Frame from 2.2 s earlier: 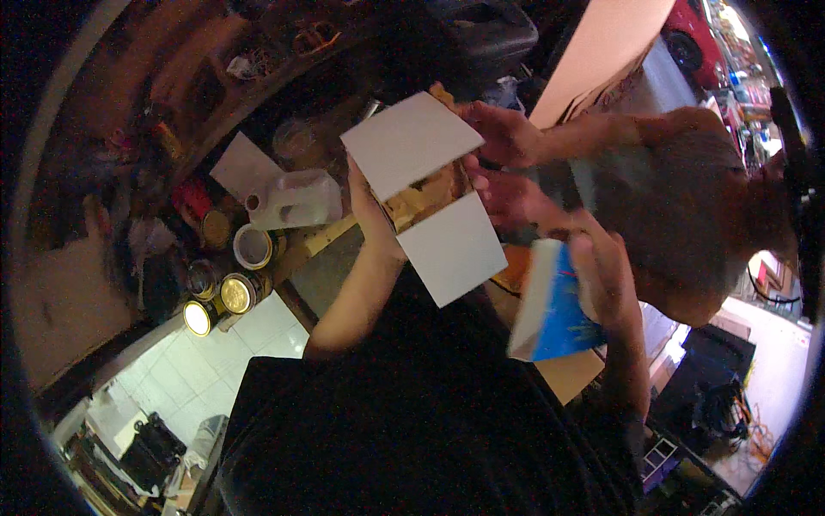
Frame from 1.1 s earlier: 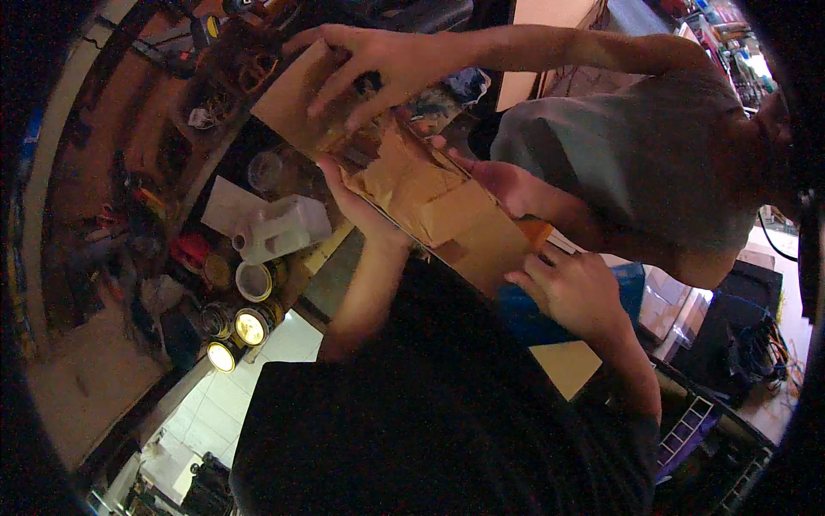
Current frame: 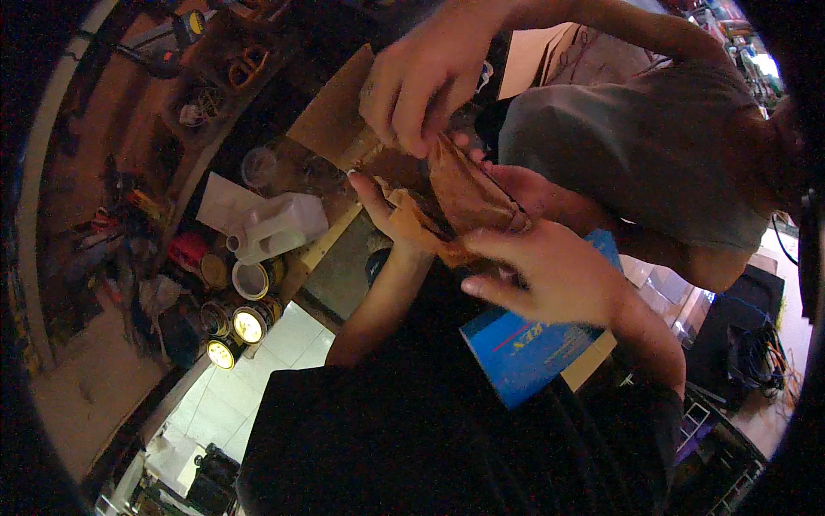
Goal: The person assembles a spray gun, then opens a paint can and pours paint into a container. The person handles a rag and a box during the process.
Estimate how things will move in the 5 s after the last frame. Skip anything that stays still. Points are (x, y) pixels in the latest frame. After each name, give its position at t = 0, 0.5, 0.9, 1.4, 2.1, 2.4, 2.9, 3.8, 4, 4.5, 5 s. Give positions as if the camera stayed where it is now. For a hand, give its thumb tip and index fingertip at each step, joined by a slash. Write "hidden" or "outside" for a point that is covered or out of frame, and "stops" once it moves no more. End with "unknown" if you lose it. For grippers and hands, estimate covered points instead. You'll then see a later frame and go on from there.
white cardboard box with brown paper lining: (436, 193) (445, 187) (439, 187) (435, 193) (437, 198) (437, 202) (445, 199) (447, 185) (450, 183) (476, 160) (487, 164)
blue box lid: (535, 333) (521, 324) (529, 330) (527, 340) (539, 332) (544, 335) (544, 328) (545, 322) (544, 318) (548, 317) (551, 304)
left hand: (338, 179)/(436, 122) (373, 171)/(442, 118) (353, 166)/(439, 112) (353, 176)/(428, 118) unknown
right hand: (473, 293)/(459, 247) (464, 292)/(475, 252) (468, 291)/(477, 234) (461, 302)/(493, 234) (480, 302)/(509, 236) (485, 301)/(515, 236) (494, 293)/(491, 243) (489, 285)/(489, 231) (485, 284)/(492, 227) (493, 277)/(502, 224) (514, 236)/(525, 214)

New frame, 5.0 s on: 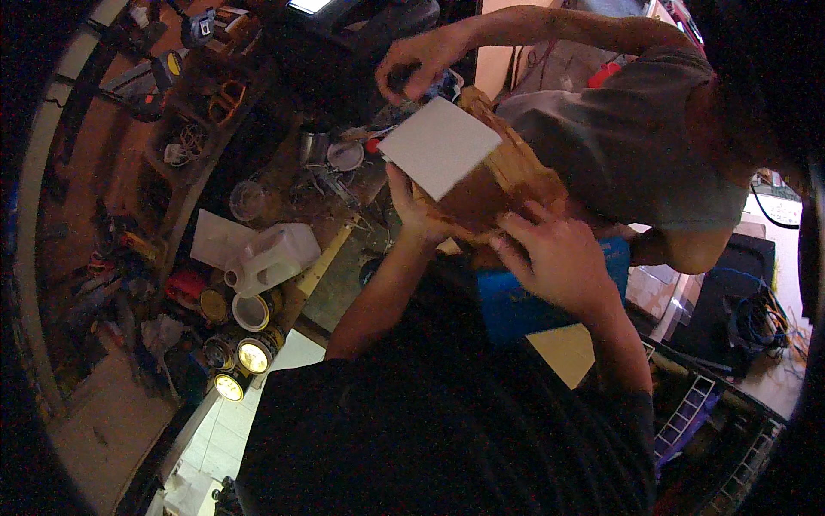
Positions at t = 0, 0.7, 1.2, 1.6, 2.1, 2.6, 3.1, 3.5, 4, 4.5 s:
white cardboard box with brown paper lining: (467, 181) (482, 181) (510, 183) (545, 123) (634, 101) hidden hidden hidden hidden hidden
blue box lid: (541, 303) (553, 270) (619, 199) (705, 228) (666, 208) (582, 361) (555, 493) (571, 464) (584, 463) hidden
left hand: (373, 165)/(420, 129) (452, 179)/(482, 168) (449, 137)/(481, 136) (504, 75)/(520, 78) (599, 153)/(598, 138) (546, 305)/(553, 291) (512, 307)/(510, 310) (486, 272)/(484, 277) (461, 257)/(461, 258) (499, 270)/(495, 282)
right hand: (499, 244)/(507, 223) (521, 198)/(522, 195) (646, 162)/(638, 165) (733, 272)/(733, 261) (657, 241)/(675, 249) (587, 390)/(599, 386) (545, 496)/(534, 505) (575, 454)/(571, 452) (588, 449)/(580, 455) (600, 378)/(604, 378)

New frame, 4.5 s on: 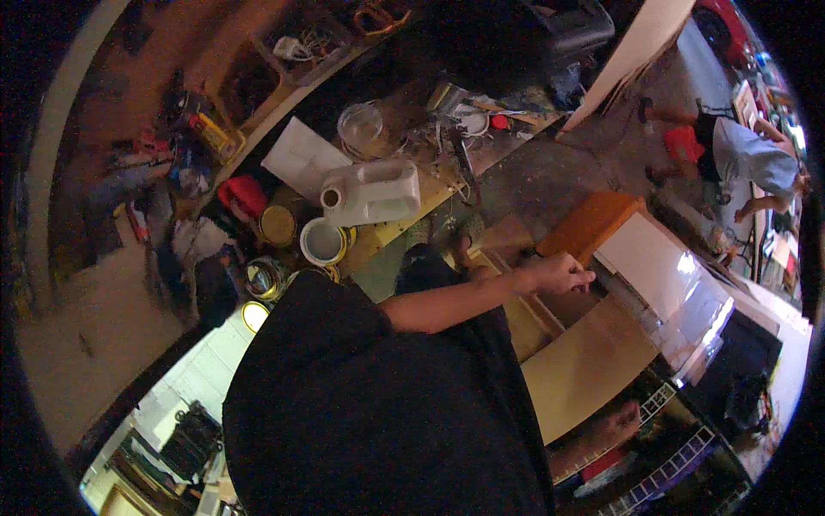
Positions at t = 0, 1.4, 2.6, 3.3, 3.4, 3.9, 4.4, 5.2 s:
translucent plastic jug: (374, 192) (374, 192) (394, 204) (374, 205) (364, 205) (326, 188) stops
clear plastic cup: (362, 125) (362, 125) (362, 125) (362, 125) (362, 125) (362, 125) (357, 133) (483, 175)
left hand: (594, 279)/(582, 289) (404, 260)/(414, 254) (344, 247)/(327, 241) (378, 245)/(385, 240) (372, 244)/(384, 234) (356, 241)/(360, 218) (372, 232)/(383, 221) (492, 211)/(447, 154)
right hand: (632, 404)/(632, 405) (638, 86)/(639, 67) (402, 225)/(409, 186) (375, 228)/(383, 204) (364, 229)/(373, 205) (323, 214)/(331, 190) (374, 145)/(354, 105) (486, 214)/(470, 149)

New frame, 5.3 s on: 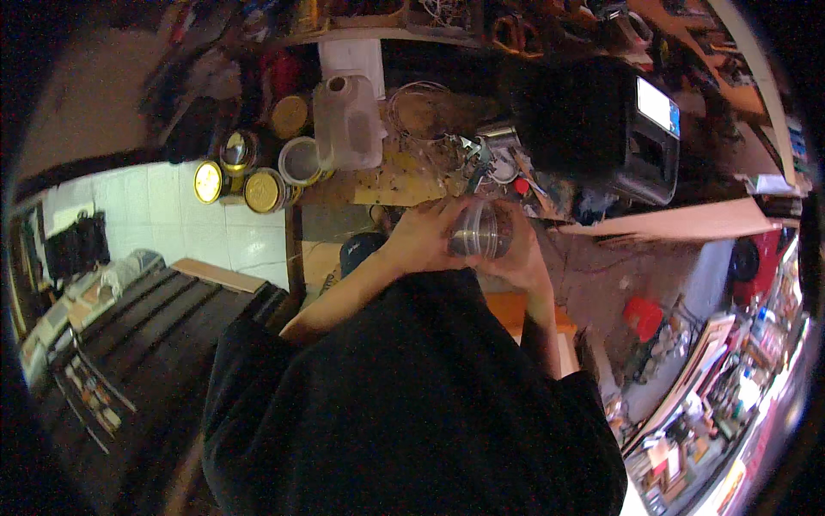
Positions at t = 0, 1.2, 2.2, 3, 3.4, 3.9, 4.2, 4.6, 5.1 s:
clear plastic cup: (489, 228) (421, 104) (352, 138) hidden hidden hidden hidden hidden hidden
clear plastic cup: (467, 230) (389, 175) (345, 221) hidden hidden hidden hidden hidden hidden
left hand: (469, 259)/(472, 195) (407, 214)/(379, 192) (337, 252)/(335, 254) (382, 243)/(375, 245) (499, 236)/(489, 233) (590, 249)/(582, 243) (651, 267)/(644, 263) (655, 292)/(650, 288) (664, 309)/(660, 305)
right hand: (469, 258)/(494, 202) (424, 130)/(440, 91) (578, 28)/(577, 4) (658, 336)/(669, 335) (657, 382)/(662, 383) (648, 396)/(647, 395) (663, 401)/(661, 400) (668, 411)/(666, 410) (682, 423)/(681, 423)

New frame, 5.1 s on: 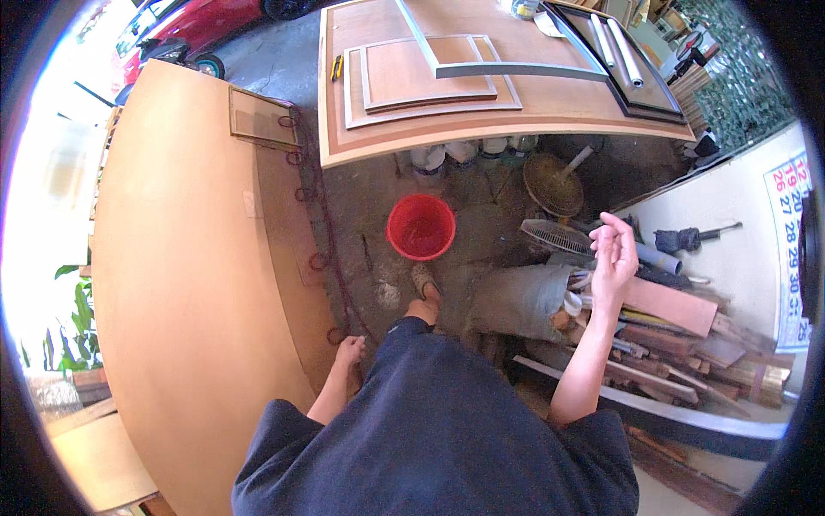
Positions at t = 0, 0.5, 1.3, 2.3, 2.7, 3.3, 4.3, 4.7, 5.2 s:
plastic bag of paint cans: (521, 6) (521, 6) outside outside outside hidden (374, 503) outside outside
left hand: (363, 337)/(363, 342) (374, 245)/(375, 249) (425, 261)/(426, 271) (450, 264)/(453, 272) (450, 237)/(448, 252) (436, 327)/(442, 327) outside outside outside
right hand: (605, 231)/(603, 219) (630, 85)/(608, 76) outside outside outside unknown

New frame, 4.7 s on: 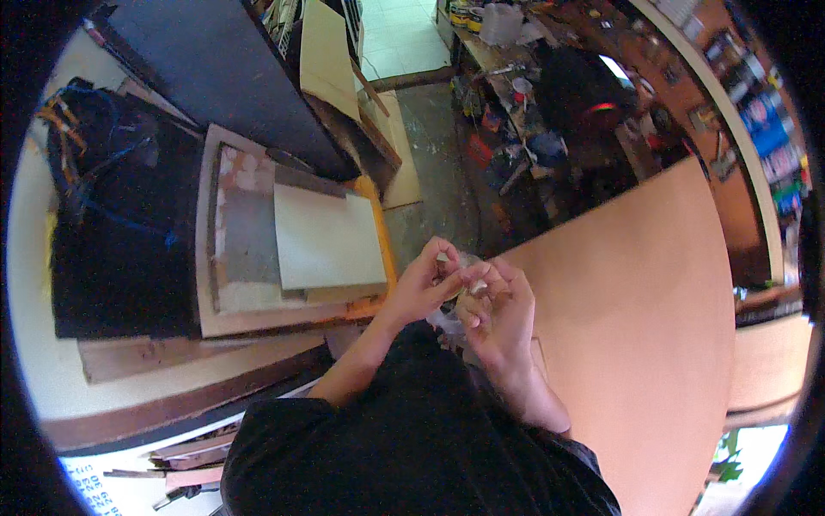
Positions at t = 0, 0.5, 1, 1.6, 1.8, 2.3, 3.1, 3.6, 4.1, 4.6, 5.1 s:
plastic bag of paint cans: (458, 294) (419, 94) (415, 28) (400, 8) (403, 20) (413, 43) (412, 54) (416, 56) (411, 52) (415, 62) (409, 50)
small paint can with gold lid: hidden hidden (421, 30) (405, 8) (409, 20) (419, 42) (418, 57) (424, 62) (419, 55) stops
left hand: (469, 275)/(456, 263) (446, 82)/(433, 90) (409, 20)/(403, 28) (389, 4)/(385, 9) (391, 18)/(389, 22) (399, 36)/(404, 39) (406, 52)/(405, 52) (409, 53)/(408, 51) (410, 53)/(409, 53) (416, 66)/(416, 68) (408, 52)/(406, 54)
right hand: (503, 263)/(478, 266) (466, 79)/(451, 85) (436, 18)/(429, 20) (425, 1)/(416, 5) (424, 15)/(417, 19) (428, 44)/(426, 49) (416, 57)/(420, 56) (421, 65)/(427, 59) (417, 58)/(425, 51) (416, 55)/(429, 50) (418, 55)/(413, 47)

